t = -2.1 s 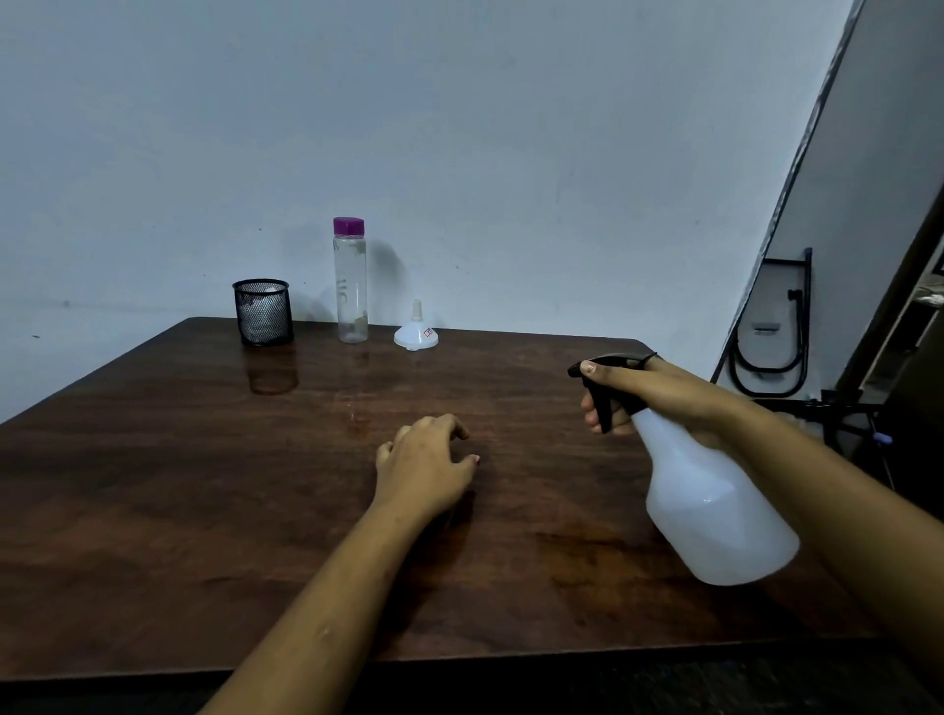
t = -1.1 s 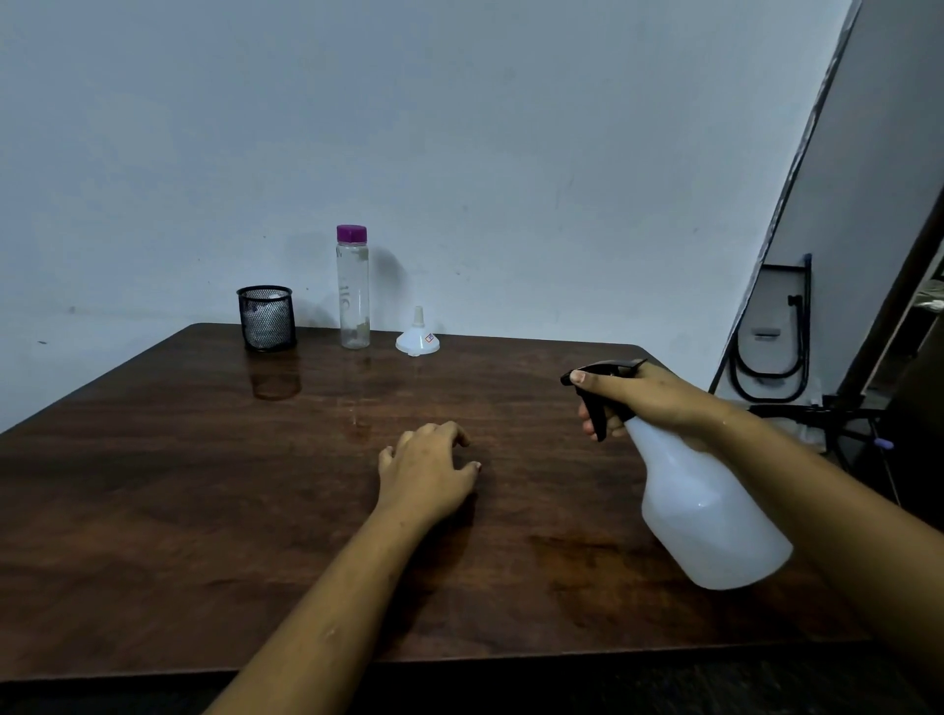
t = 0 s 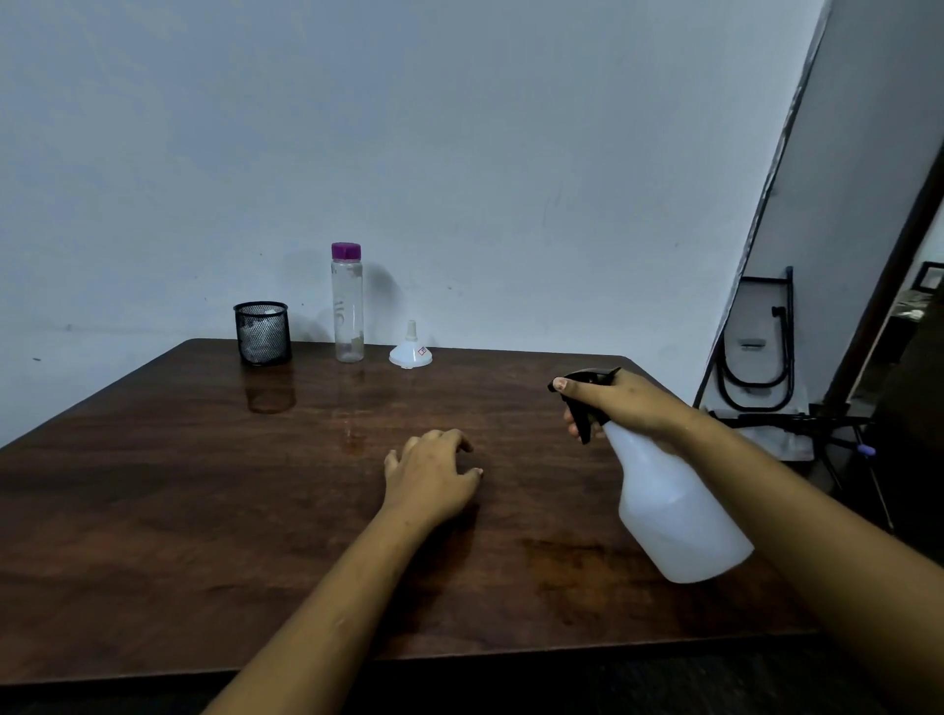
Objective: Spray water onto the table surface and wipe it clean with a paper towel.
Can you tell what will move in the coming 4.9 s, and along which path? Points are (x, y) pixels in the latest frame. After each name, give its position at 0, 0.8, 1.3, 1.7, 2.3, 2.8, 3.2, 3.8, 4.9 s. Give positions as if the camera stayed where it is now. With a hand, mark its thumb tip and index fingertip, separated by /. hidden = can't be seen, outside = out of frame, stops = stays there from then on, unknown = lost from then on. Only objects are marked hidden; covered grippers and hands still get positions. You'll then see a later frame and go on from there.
white spray bottle with black trigger: (662, 485) (645, 471) (592, 372) (503, 318) (465, 318) stops
left hand: (480, 462)/(469, 442) (506, 464)/(494, 442) (461, 423)/(452, 404) (436, 369)/(427, 350) (400, 360)/(394, 345) (327, 348)/(317, 333) (228, 354)/(222, 338) (224, 357)/(219, 340) (394, 313)/(393, 317)
right hand: (553, 378)/(552, 393) (584, 336)/(576, 375) (563, 281)/(576, 292) (494, 270)/(518, 266) (457, 278)/(469, 274) (336, 258)/(338, 257) (279, 319)/(265, 302) (272, 318)/(257, 304) (413, 320)/(412, 289)

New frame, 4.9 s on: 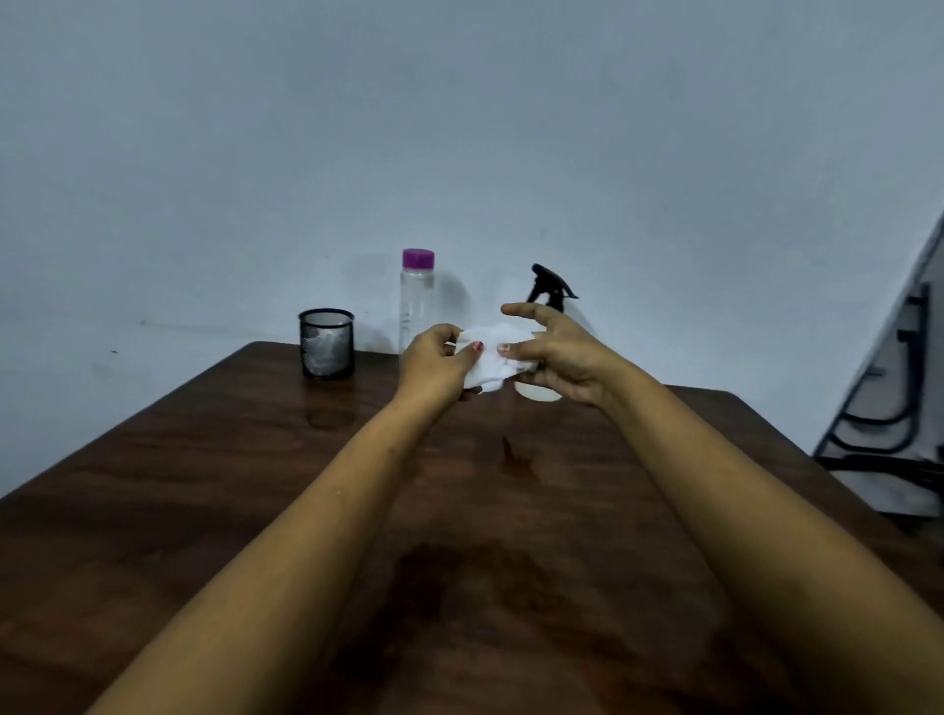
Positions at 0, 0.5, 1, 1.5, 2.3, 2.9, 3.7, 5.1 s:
white paper towel: (493, 357) (574, 548) (600, 460) (507, 469) (458, 452) (522, 507) (645, 516) (445, 426)
left hand: (475, 343)/(474, 347) (510, 487)/(515, 461) (503, 496)/(502, 461) (477, 472)/(478, 442) (434, 458)/(442, 413) (468, 491)/(479, 453) (533, 517)/(541, 479) (398, 452)/(399, 433)
right hand: (498, 352)/(497, 313) (568, 539)/(540, 486) (582, 473)/(568, 445) (477, 512)/(464, 473) (422, 502)/(413, 470) (505, 557)/(493, 497) (633, 545)/(613, 501) (399, 451)/(402, 427)

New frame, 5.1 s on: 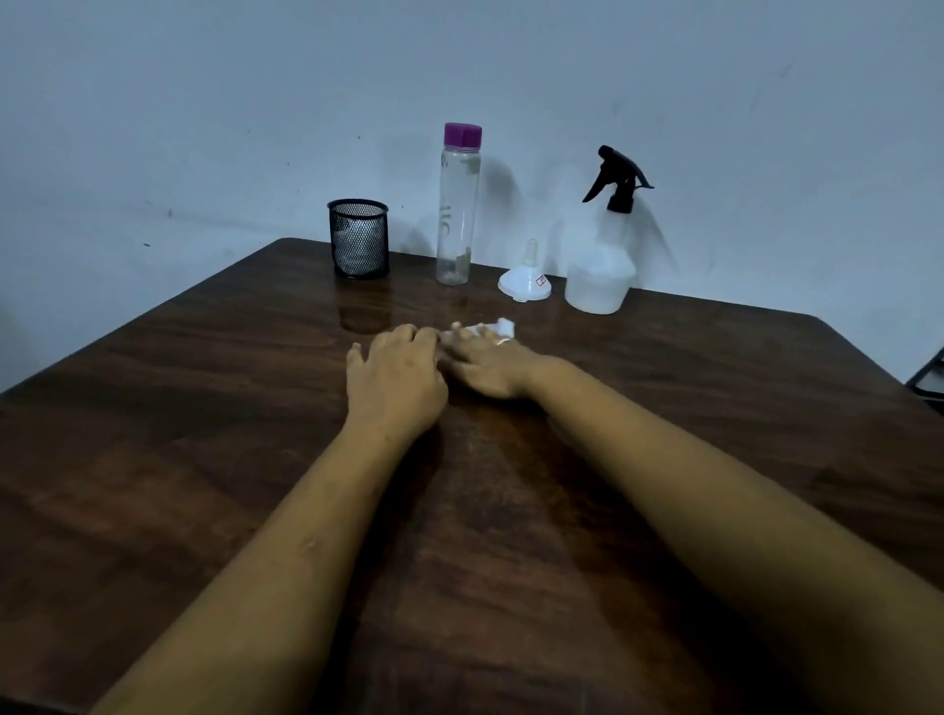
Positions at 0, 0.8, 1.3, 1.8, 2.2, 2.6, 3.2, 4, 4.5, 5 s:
white paper towel: (484, 333) (590, 431) (611, 434) (705, 384) (569, 432) (590, 396) (576, 389) (656, 465) outside outside
left hand: (433, 356)/(433, 337) (513, 398)/(524, 375) (543, 418)/(554, 392) (532, 412)/(544, 391) (515, 399)/(536, 370) (530, 408)/(548, 373) (491, 401)/(504, 370) (643, 432)/(649, 409) outside outside
right hand: (433, 356)/(437, 333) (574, 480)/(558, 418) (576, 482)/(574, 414) (645, 386)/(672, 362) (536, 485)/(527, 419) (529, 420)/(533, 384) (519, 403)/(547, 368) (653, 447)/(641, 445) outside outside

